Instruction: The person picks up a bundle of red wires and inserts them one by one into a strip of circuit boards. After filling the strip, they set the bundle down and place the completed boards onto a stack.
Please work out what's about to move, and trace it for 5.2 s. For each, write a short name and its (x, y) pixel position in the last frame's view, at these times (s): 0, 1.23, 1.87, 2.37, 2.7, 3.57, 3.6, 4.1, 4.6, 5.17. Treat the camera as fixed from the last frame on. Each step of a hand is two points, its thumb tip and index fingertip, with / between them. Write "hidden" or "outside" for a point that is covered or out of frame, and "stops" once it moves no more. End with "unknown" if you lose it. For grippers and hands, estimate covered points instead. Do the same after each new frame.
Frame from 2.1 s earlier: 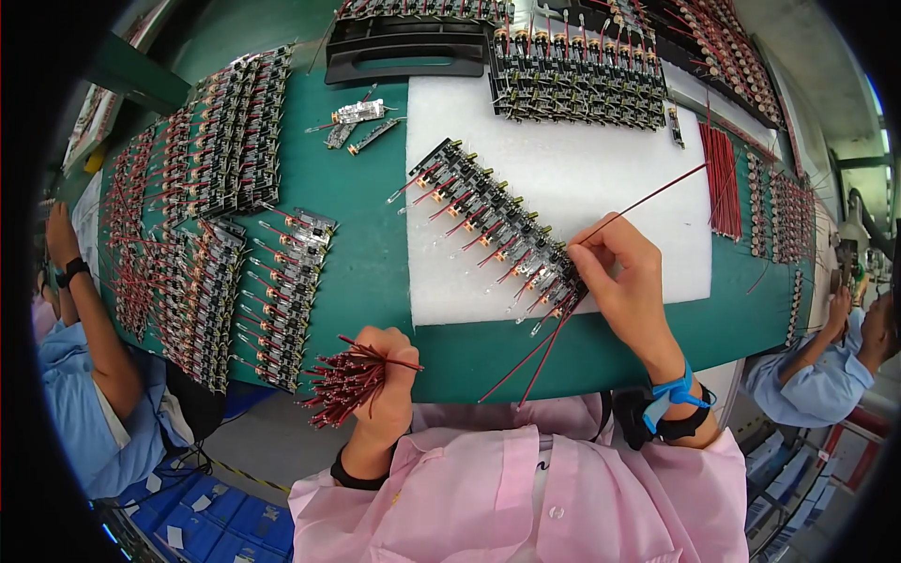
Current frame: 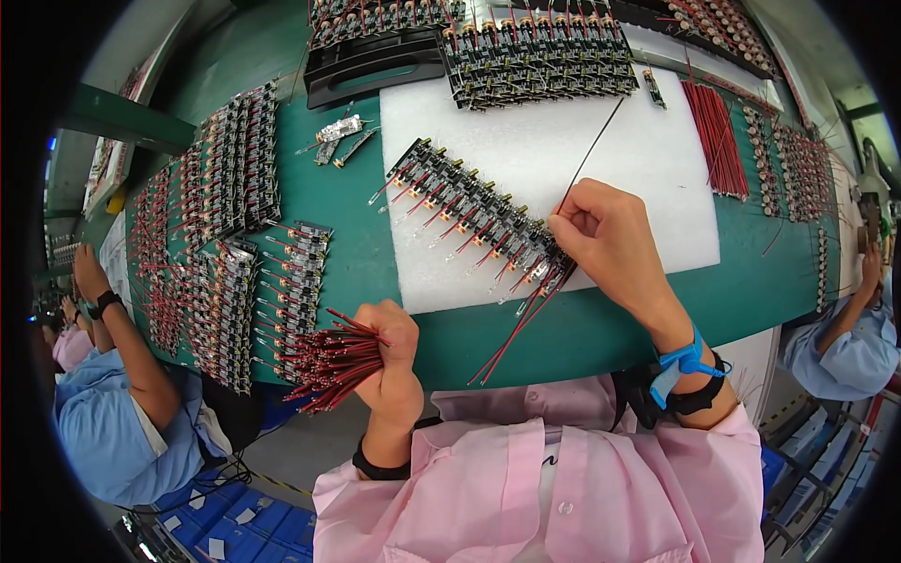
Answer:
bundle of red wires: hidden (360, 357) (369, 356) (377, 348) (382, 343) (372, 342) (371, 341) (377, 345) (368, 353) (348, 357)
single red wire: (588, 155) (602, 157) (597, 154) (588, 157) (572, 152) (607, 148) (608, 146) (614, 147) (602, 148) (602, 151)

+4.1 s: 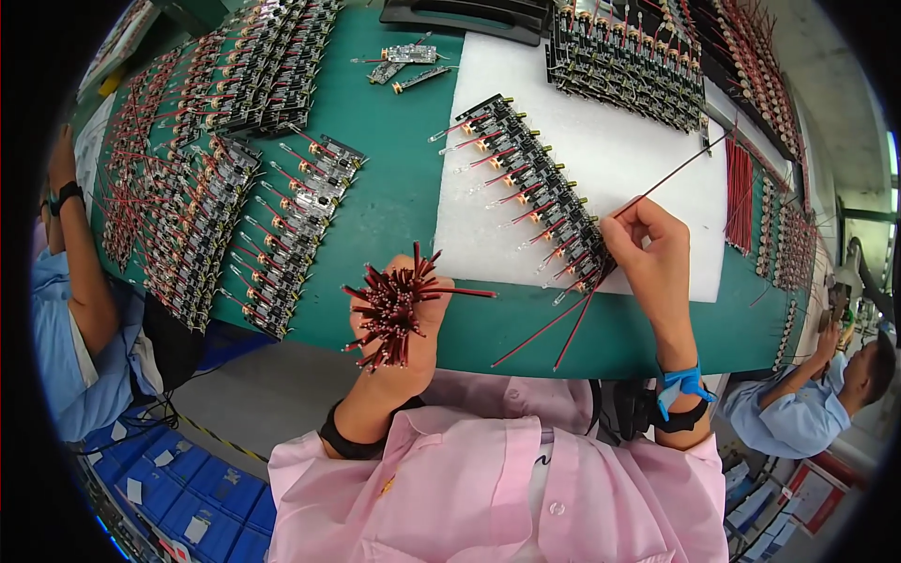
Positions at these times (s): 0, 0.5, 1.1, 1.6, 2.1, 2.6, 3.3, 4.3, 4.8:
bundle of red wires: (391, 303) (379, 311) (359, 310) (361, 310) (363, 310) (366, 309) (375, 313) (398, 316) (390, 317)
single red wire: (672, 173) (660, 170) (660, 173) (652, 167) (657, 169) (658, 178) (667, 184) (670, 189) (671, 179)
left hand: (438, 287)/(423, 302) (435, 276)/(420, 301) (424, 274)/(414, 305) unknown

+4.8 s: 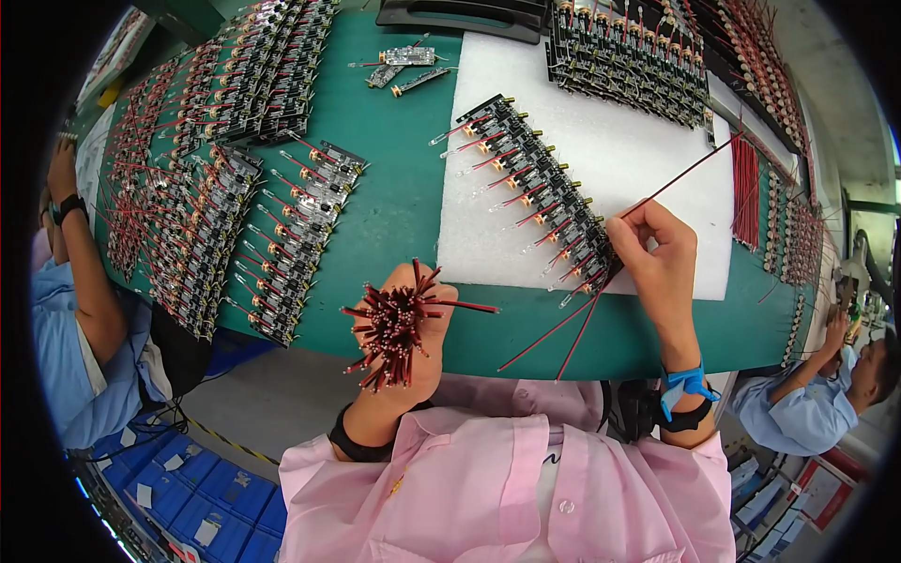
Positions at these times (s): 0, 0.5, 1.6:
single red wire: (677, 177) hidden (641, 215)

